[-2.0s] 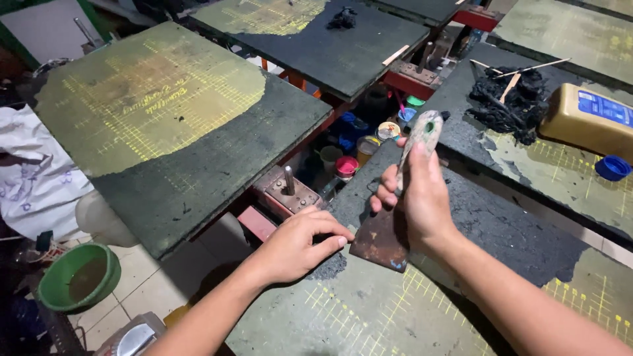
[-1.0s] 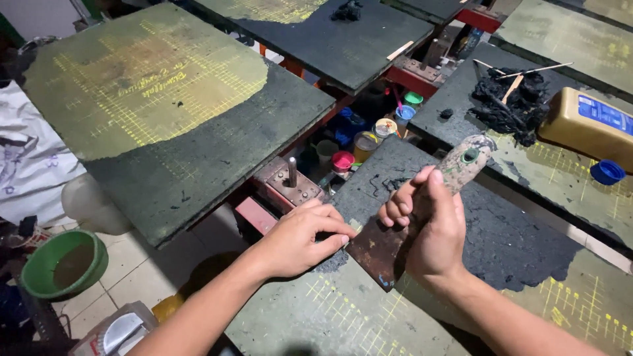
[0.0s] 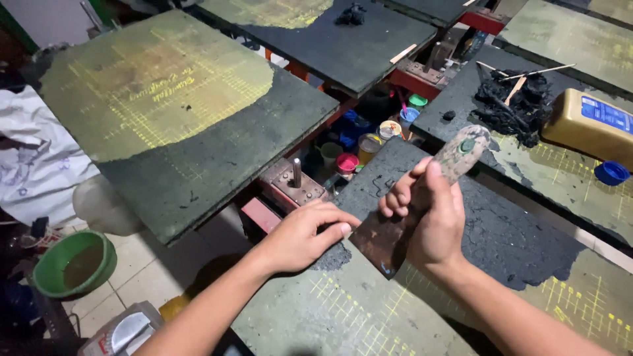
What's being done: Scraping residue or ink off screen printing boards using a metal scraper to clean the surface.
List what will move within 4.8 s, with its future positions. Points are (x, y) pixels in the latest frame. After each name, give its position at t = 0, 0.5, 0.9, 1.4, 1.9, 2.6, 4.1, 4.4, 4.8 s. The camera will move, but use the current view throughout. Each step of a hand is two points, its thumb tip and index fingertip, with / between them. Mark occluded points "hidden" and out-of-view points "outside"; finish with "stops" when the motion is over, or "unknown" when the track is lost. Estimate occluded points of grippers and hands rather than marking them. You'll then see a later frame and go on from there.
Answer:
rusty metal scraper with worn handle: (414, 206) (396, 198) (396, 202) (409, 191) (405, 195) (410, 211) (409, 210) stops
left hand: (347, 227)/(357, 226) (325, 208)/(345, 207) (334, 214)/(348, 215) (336, 211)/(350, 209) (338, 214)/(346, 219) (339, 221)/(348, 225) (340, 227)/(352, 230) stops
right hand: (433, 163)/(416, 169) (414, 152)/(398, 163) (420, 159)/(401, 168) (429, 146)/(416, 155) (423, 153)/(407, 159) (431, 165)/(413, 177) (424, 165)/(411, 183) (428, 159)/(416, 177) (428, 162)/(411, 175)

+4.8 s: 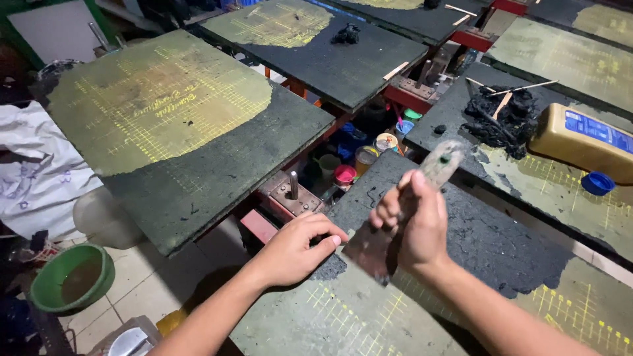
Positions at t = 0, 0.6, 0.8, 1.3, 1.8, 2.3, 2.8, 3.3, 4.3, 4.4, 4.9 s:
rusty metal scraper with worn handle: (400, 216) (394, 218) (395, 217) (392, 217) (396, 206) (387, 212) stops
left hand: (338, 239)/(344, 241) (336, 237)/(343, 234) (335, 235)/(343, 232) (340, 235)/(347, 242) (331, 227)/(345, 221) (336, 232)/(344, 229) (337, 232)/(341, 237) (337, 233)/(342, 237) (333, 232)/(341, 224) (333, 232)/(340, 224) (337, 236)/(345, 237)
right hand: (418, 173)/(402, 185) (412, 175)/(395, 186) (414, 173)/(399, 185) (408, 174)/(396, 185) (414, 161)/(399, 172) (402, 167)/(389, 179) (401, 167)/(386, 179) (401, 164)/(387, 177) (400, 161)/(396, 184) (393, 161)/(390, 187) (389, 166)/(387, 193)

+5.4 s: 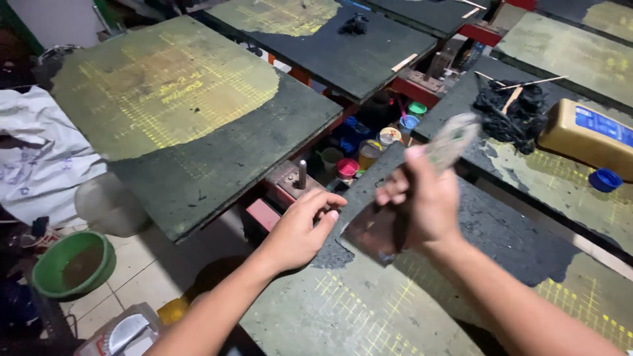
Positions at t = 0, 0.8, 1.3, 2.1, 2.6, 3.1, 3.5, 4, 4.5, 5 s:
rusty metal scraper with worn handle: (404, 195) (397, 203) (406, 210) (420, 196) (439, 241) (422, 243) (422, 260) (423, 264) (430, 250) (422, 243)
left hand: (333, 215)/(345, 205) (341, 226)/(347, 225) (341, 235)/(354, 228) (341, 209)/(338, 219) (342, 221)/(355, 215) (340, 277)/(352, 257) (337, 275)/(354, 247) (340, 278)/(349, 251) (346, 283)/(351, 249) (348, 287)/(351, 253)
right hand: (410, 148)/(410, 162) (398, 156)/(401, 176) (411, 166)/(413, 182) (469, 178)/(473, 104) (458, 256)/(427, 230) (434, 251)/(413, 232) (441, 268)/(416, 251) (438, 269)/(416, 254) (438, 262)/(423, 238) (432, 259)/(418, 233)

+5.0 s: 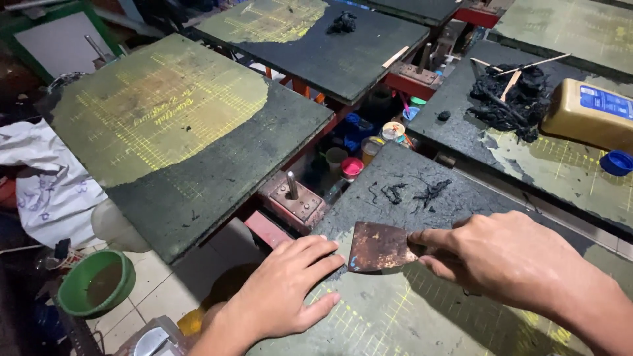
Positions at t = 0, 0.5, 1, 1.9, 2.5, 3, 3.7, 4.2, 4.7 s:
rusty metal scraper with worn handle: (415, 247) (417, 249) (415, 248) (412, 250) (414, 279) (414, 287) (414, 286) (414, 280) (423, 280)
left hand: (339, 298)/(342, 262) (339, 297)/(342, 263) (339, 296)/(346, 264) (338, 297)/(343, 264) (328, 295)/(341, 249) (326, 292)/(340, 249) (325, 292)/(340, 249) (320, 287)/(337, 247) (313, 275)/(333, 241)
right hand: (425, 264)/(412, 236) (429, 264)/(414, 244) (423, 265)/(416, 246) (424, 267)/(422, 253) (429, 292)/(408, 273) (435, 296)/(417, 285) (428, 294)/(407, 280) (433, 287)/(415, 276) (445, 291)/(419, 277)

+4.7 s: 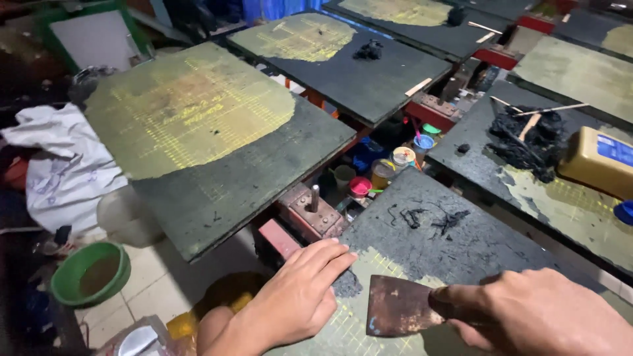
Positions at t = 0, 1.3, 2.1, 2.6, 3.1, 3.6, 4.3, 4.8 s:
rusty metal scraper with worn handle: (438, 308) (452, 261) (435, 268) (433, 269) (433, 274) (432, 276) (438, 284) (438, 287)
left hand: (329, 290)/(352, 258) (344, 302)/(354, 264) (346, 309)/(364, 271) (344, 306)/(362, 269) (343, 305)/(364, 271) (341, 305)/(363, 272) (340, 301)/(365, 273) (340, 305)/(354, 244)
right hand: (460, 321)/(434, 304) (462, 263)/(456, 251) (448, 279)/(435, 257) (448, 282)/(439, 256) (446, 284)/(436, 264) (446, 286)/(438, 266) (452, 295)/(445, 271) (444, 294)/(442, 282)

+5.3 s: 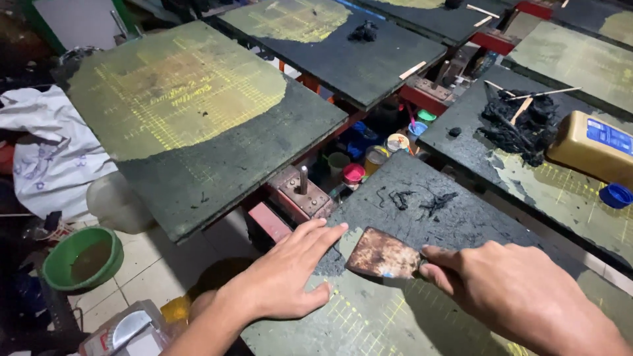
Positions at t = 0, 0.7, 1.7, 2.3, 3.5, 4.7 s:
rusty metal scraper with worn handle: (419, 263) (424, 254) (420, 266) (419, 266) (413, 270) (412, 312)
left hand: (329, 286)/(345, 228) (330, 287)/(344, 228) (330, 280)/(343, 233) (330, 280)/(344, 234) (330, 280)/(344, 234) (321, 273)/(342, 238)
right hand: (427, 271)/(425, 264) (430, 262)/(440, 234) (431, 286)/(408, 258) (433, 287)/(408, 259) (432, 291)/(410, 265) (429, 337)/(447, 323)

